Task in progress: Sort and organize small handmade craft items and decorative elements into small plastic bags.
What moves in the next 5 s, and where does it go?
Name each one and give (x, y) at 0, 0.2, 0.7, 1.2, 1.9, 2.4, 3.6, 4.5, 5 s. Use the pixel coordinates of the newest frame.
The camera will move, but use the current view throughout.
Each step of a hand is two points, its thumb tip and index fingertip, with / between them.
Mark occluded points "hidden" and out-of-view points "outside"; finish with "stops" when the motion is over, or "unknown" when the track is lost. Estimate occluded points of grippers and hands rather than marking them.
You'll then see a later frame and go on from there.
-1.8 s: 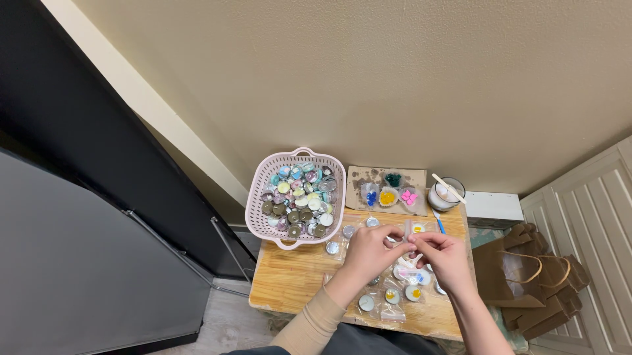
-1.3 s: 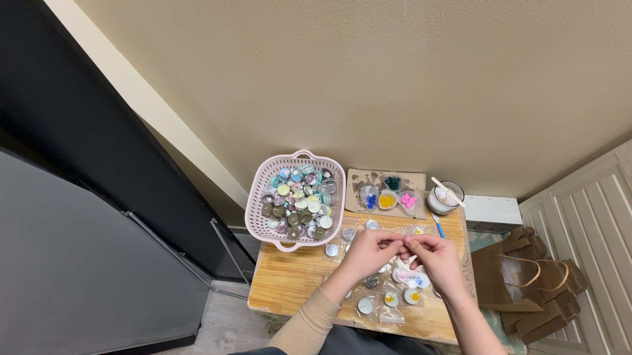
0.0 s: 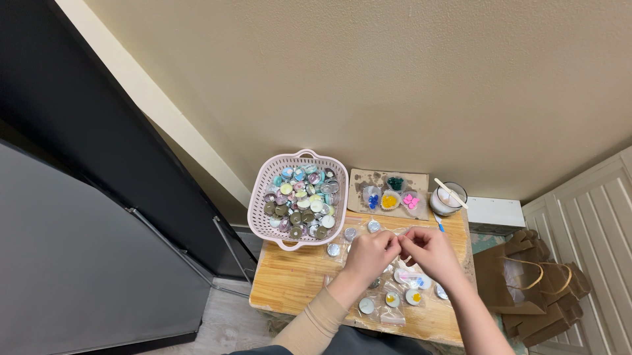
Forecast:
white tealight candle: hidden hidden hidden hidden (396, 239) (386, 247) (396, 242) (402, 245) (413, 248)
small blue wax decoration: hidden hidden hidden hidden hidden (385, 248) (397, 245) (405, 249) (416, 252)
left hand: (397, 241)/(392, 243) (399, 243)/(392, 245) (395, 239)/(391, 240) (399, 249)/(392, 250) (411, 252)/(397, 228) (408, 264)/(410, 230) (391, 233)/(387, 222) (389, 242)/(388, 244) (387, 240)/(379, 240)
right hand: (401, 239)/(403, 249) (399, 238)/(401, 251) (399, 232)/(401, 235) (401, 245)/(404, 259) (420, 241)/(417, 252) (424, 243)/(427, 251) (419, 251)/(411, 240) (419, 251)/(415, 243) (424, 249)/(423, 249)

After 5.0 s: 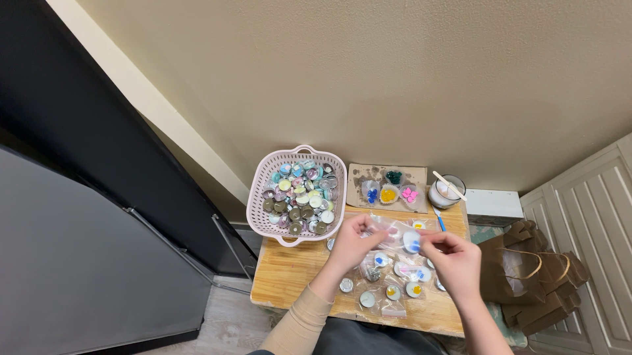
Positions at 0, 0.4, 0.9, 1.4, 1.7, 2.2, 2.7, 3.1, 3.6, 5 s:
small clear zip bag: (394, 235) (373, 249) hidden hidden hidden (365, 262) (365, 262) (365, 262) (365, 262) (544, 269)
white tealight candle: (412, 242) (418, 238) (401, 239) (398, 239) (397, 243) (372, 229) (337, 225) (318, 221) (307, 209) (302, 201)
small blue wax decoration: (415, 246) (422, 240) (406, 241) (402, 243) (401, 247) (409, 208) (380, 199) (381, 199) hidden hidden
left hand: (386, 234)/(378, 234) (381, 237)/(385, 231) (410, 255)/(404, 228) (404, 254)/(398, 226) (404, 261)/(398, 231) (382, 244)/(371, 218) (347, 242)/(337, 217) (328, 235)/(317, 213) (310, 222)/(309, 203) (363, 245)/(362, 230)
right hand: (423, 242)/(422, 242) (429, 233)/(427, 233) (419, 241)/(419, 228) (405, 249)/(404, 236) (405, 251)/(407, 245) (414, 210)/(415, 208) (380, 195)/(385, 195) (383, 194)/(383, 193) (410, 210)/(407, 207) (567, 273)/(569, 276)

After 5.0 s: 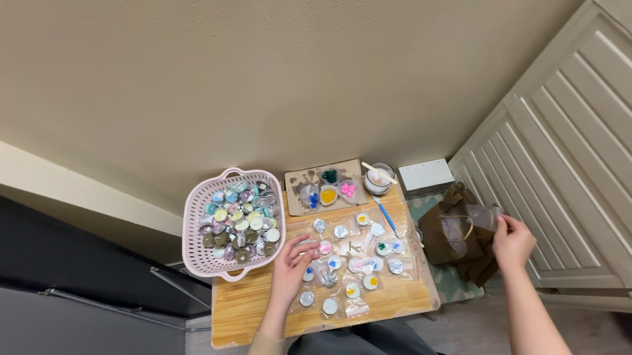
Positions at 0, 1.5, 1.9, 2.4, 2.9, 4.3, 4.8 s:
small clear zip bag: (363, 222) (363, 222) (363, 222) (358, 227) (338, 243) stops
white tealight candle: (362, 219) (362, 219) (362, 219) (357, 221) (331, 245) (341, 236) (337, 238)
left hand: (312, 253)/(309, 237) (312, 258)/(311, 245) (302, 268)/(301, 256) (337, 260)/(320, 232) (360, 259)/(346, 218) (347, 246)/(352, 241) (347, 249)/(345, 244)
right hand: (500, 216)/(502, 217) (391, 240)/(397, 229) (374, 218)/(390, 222) (375, 222)/(378, 226) (363, 235)/(354, 235) (360, 244)/(359, 243) (350, 243)/(353, 248)

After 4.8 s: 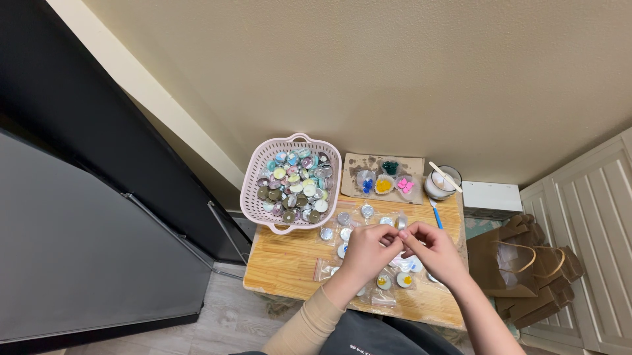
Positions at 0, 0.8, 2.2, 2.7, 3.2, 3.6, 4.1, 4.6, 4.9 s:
small clear zip bag: (401, 228) (394, 226) (393, 246) (390, 231) (402, 232) (406, 235) stops
white tealight candle: (400, 223) hidden (384, 245) (375, 235) (386, 235) (389, 236) (392, 239) (399, 240) (401, 238)
small yellow wax decoration: hidden hidden hidden (371, 235) (376, 235) (380, 236) (385, 236) (393, 235) (393, 235)
left hand: (403, 238)/(400, 234) (393, 242)/(387, 242) (402, 276)/(406, 224) (398, 245)/(394, 215) (403, 248)/(408, 215) (411, 251)/(414, 219) (398, 255)/(401, 223) (385, 229)/(386, 238) (383, 226)/(382, 236)
right hand: (402, 235)/(402, 241) (396, 241)/(399, 243) (406, 240)/(413, 253) (409, 231)/(413, 231) (401, 236)/(394, 230) (401, 239)/(398, 236) (407, 240)/(400, 234) (416, 240)/(408, 234) (417, 241)/(409, 232)

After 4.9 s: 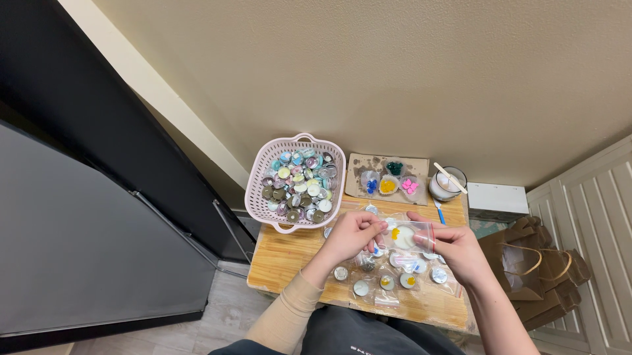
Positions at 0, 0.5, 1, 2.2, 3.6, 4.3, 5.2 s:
small clear zip bag: (409, 236) (400, 232) (369, 218) (343, 205) (399, 228) (426, 244) (422, 231)
white tealight candle: (403, 237) (412, 233) (413, 213) (430, 228) (430, 228) hidden hidden
small yellow wax decoration: (395, 234) (384, 234) (354, 220) (328, 210) hidden hidden (401, 226)
left hand: (384, 225)/(384, 234) (374, 222)/(374, 229) (343, 213)/(349, 217) (317, 205)/(323, 207) (408, 241)/(415, 210) (421, 253)/(423, 238) (395, 229)/(397, 226)
right hand: (419, 240)/(411, 231) (432, 233)/(424, 230) (429, 215)/(423, 214) (362, 216)/(359, 183) (416, 229)/(415, 222) (424, 236)/(415, 239) (421, 234)/(410, 224)

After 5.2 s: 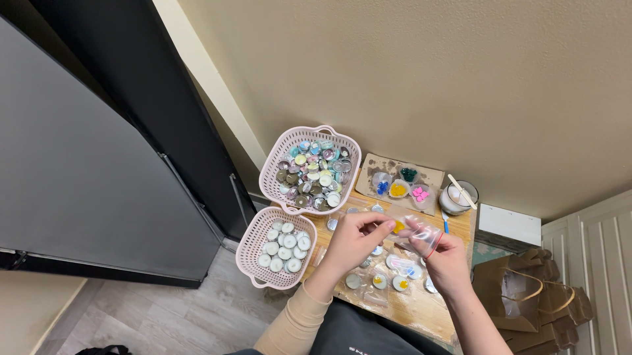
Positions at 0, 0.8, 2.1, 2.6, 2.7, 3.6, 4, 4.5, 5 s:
small clear zip bag: (418, 235) (415, 234) (414, 234) (421, 235) (423, 238) (405, 217) (369, 195) (321, 212) (319, 211)
small yellow wax decoration: (398, 227) (400, 231) (401, 229) (409, 228) (410, 230) (437, 229) (431, 204) (406, 195) (404, 200)
left hand: (391, 226)/(393, 225) (394, 226)/(398, 229) (387, 227)/(393, 225) (394, 232)/(395, 237) (394, 231)/(395, 235) (375, 214)/(380, 216) (342, 201)/(347, 203) (304, 222)/(308, 225) (302, 216)/(306, 220)
right hand: (417, 239)/(408, 228) (413, 240)/(405, 229) (409, 236)/(408, 227) (415, 236)/(416, 232) (417, 239)/(418, 233) (444, 236)/(444, 228) (444, 209)/(438, 202) (403, 196)/(406, 195) (409, 202)/(412, 201)

